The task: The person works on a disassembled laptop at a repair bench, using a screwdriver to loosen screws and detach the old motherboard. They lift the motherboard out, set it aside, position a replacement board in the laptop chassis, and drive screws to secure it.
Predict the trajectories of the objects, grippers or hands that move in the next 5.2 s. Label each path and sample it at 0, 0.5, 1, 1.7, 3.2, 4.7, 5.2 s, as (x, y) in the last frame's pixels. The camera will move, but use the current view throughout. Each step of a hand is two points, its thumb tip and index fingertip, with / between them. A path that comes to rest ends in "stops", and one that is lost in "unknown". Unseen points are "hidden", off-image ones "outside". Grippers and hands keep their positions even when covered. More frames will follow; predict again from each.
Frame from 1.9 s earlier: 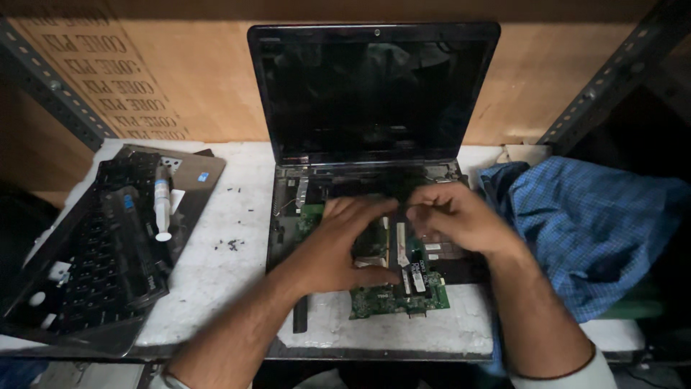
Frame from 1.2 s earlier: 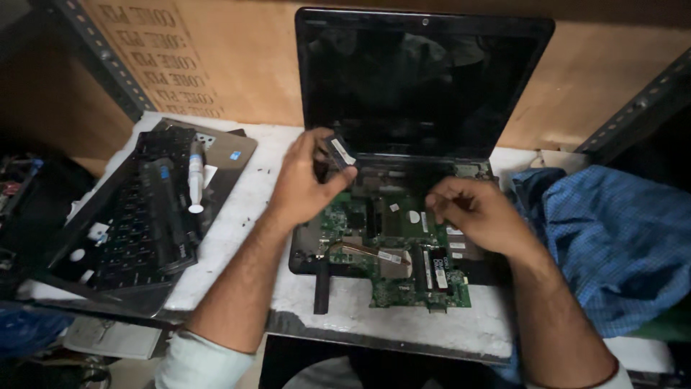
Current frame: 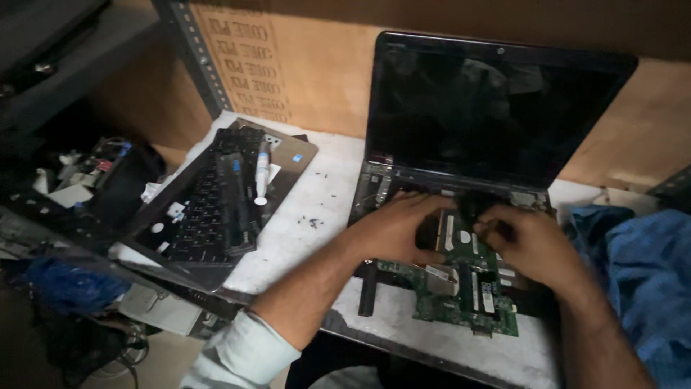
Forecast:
green laptop motherboard: (456, 274) (456, 274) (456, 274) (456, 274) (456, 274) (457, 265) (477, 241)
RAM stick with white label: (446, 231) (307, 146) (299, 152) (298, 158) stops
left hand: (438, 261)/(454, 203) (318, 158)/(291, 134) (309, 169)/(284, 140) (396, 194)/(394, 171) (383, 182)/(379, 175) (442, 232)/(443, 199) (421, 179)/(420, 164)
right hand: (488, 234)/(480, 224) (488, 234)/(482, 228) (485, 230)/(482, 223) (508, 233)/(498, 213) (464, 261)/(467, 211) (500, 215)/(494, 205) (557, 193)/(536, 187)

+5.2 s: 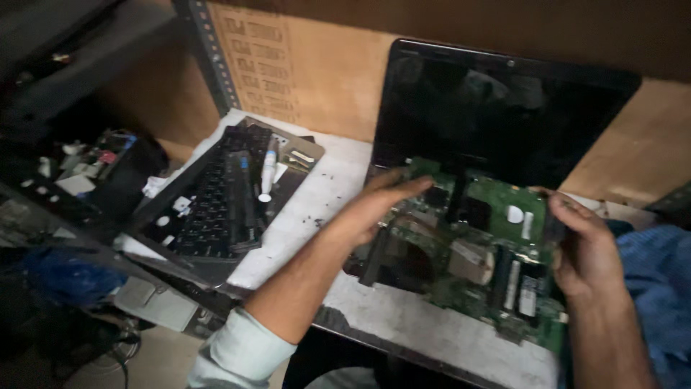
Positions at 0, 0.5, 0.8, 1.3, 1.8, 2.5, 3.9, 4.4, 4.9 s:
green laptop motherboard: (475, 246) (330, 188) (192, 177) (234, 186) (248, 184) (252, 191) stops
open black Dell laptop: (480, 157) (480, 157) (480, 157) (480, 157) (480, 157) (480, 157) (469, 181) (460, 185) (454, 218)
dark-handled screwdriver: hidden hidden hidden hidden hidden hidden (582, 208) (565, 210) (568, 242)
left hand: (423, 184)/(421, 170) (249, 179)/(254, 174) (124, 190)/(132, 179) (186, 185)/(190, 185) (195, 183)/(176, 178) (183, 192)/(117, 162) (376, 152)/(377, 146) (370, 143)/(370, 142) (341, 138)/(363, 138)
right hand: (554, 203)/(533, 197) (657, 189)/(626, 192) (669, 194)/(644, 198) (618, 190)/(598, 190) (620, 191)/(598, 190) (581, 239)/(575, 233) (563, 215)/(575, 216) (547, 230)/(547, 225) (569, 264)/(562, 252)

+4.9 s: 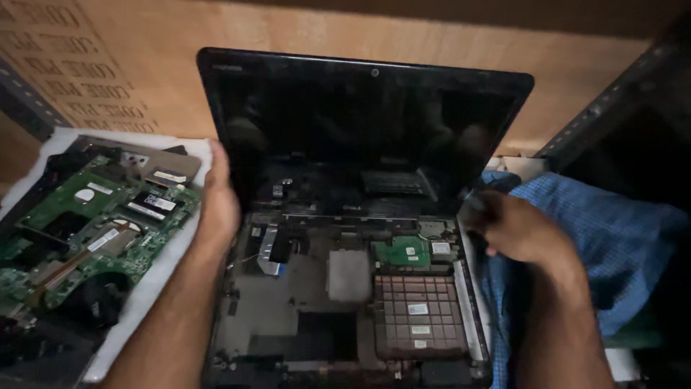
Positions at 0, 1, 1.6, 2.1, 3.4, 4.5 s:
dark-handled screwdriver: (473, 202) (450, 234) (454, 245) (517, 202) (415, 299) (434, 292)
left hand: (208, 141)/(243, 133) (203, 154)/(245, 143) (190, 161)/(216, 157) (183, 163)/(211, 145) (189, 159)/(227, 150) (357, 254)/(361, 236)
right hand: (477, 224)/(469, 212) (447, 242)/(442, 236) (458, 261)/(447, 245) (498, 203)/(493, 209) (419, 316)/(376, 284) (456, 314)/(440, 304)

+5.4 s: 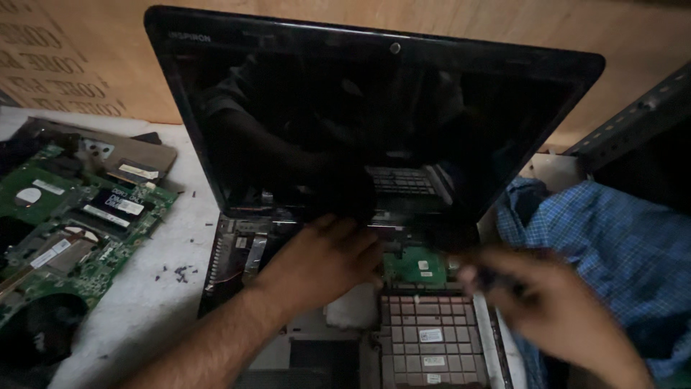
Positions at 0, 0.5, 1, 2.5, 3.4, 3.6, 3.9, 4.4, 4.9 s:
dark-handled screwdriver: (491, 280) (577, 237) (580, 228) (525, 226) (517, 217) (515, 220) (534, 248) (529, 260) (537, 246)
left hand: (366, 276)/(373, 249) (375, 288)/(373, 251) (373, 290)/(379, 265) (351, 287)/(374, 269) (364, 293)/(370, 271) (365, 292)/(374, 271) (363, 291)/(369, 273) (366, 288)/(376, 266) (366, 287)/(375, 264)
right hand: (471, 287)/(454, 270) (541, 221)/(517, 225) (562, 238)/(541, 219) (497, 237)/(515, 189) (493, 235)/(511, 188) (498, 246)/(509, 202) (516, 261)/(532, 237) (509, 266)/(514, 253) (525, 252)/(540, 226)

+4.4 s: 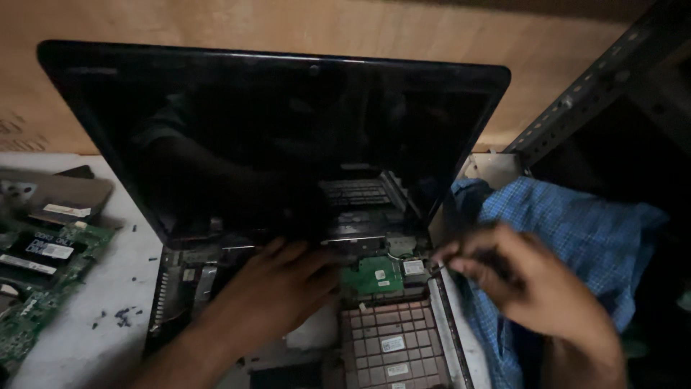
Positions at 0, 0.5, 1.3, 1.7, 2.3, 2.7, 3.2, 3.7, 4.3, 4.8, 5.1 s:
dark-handled screwdriver: (475, 257) (483, 242) (483, 234) (484, 241) (483, 236) (490, 242) (487, 235) (494, 238) (491, 233) (503, 232) (505, 231)
left hand: (327, 302)/(337, 279) (328, 301)/(335, 277) (335, 302)/(337, 276) (334, 300)/(333, 274) (336, 302)/(336, 277) (336, 302)/(338, 276) (333, 303)/(337, 276) (336, 300)/(337, 274) (335, 299)/(337, 271) (338, 302)/(336, 275) (333, 296)/(335, 265)
right hand: (459, 265)/(461, 252) (473, 249)/(484, 223) (471, 245)/(479, 221) (472, 255)/(479, 225) (470, 253)/(481, 226) (474, 247)/(486, 230) (472, 255)/(483, 223) (474, 252)/(484, 221) (473, 250)/(483, 203) (487, 238)/(507, 198) (489, 236)/(512, 199)

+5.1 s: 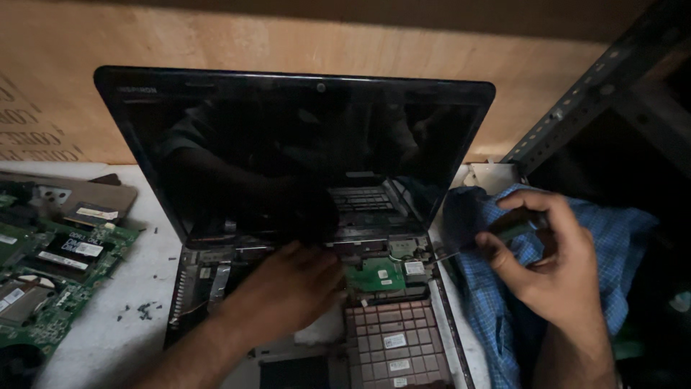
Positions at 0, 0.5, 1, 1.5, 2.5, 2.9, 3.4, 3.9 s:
right hand: (482, 241)/(503, 206) (485, 238)/(511, 203) (485, 236)/(509, 202) (484, 236)/(507, 202) (482, 234)/(500, 203) (484, 234)/(502, 201) (484, 227)/(508, 194) (482, 228)/(504, 197)

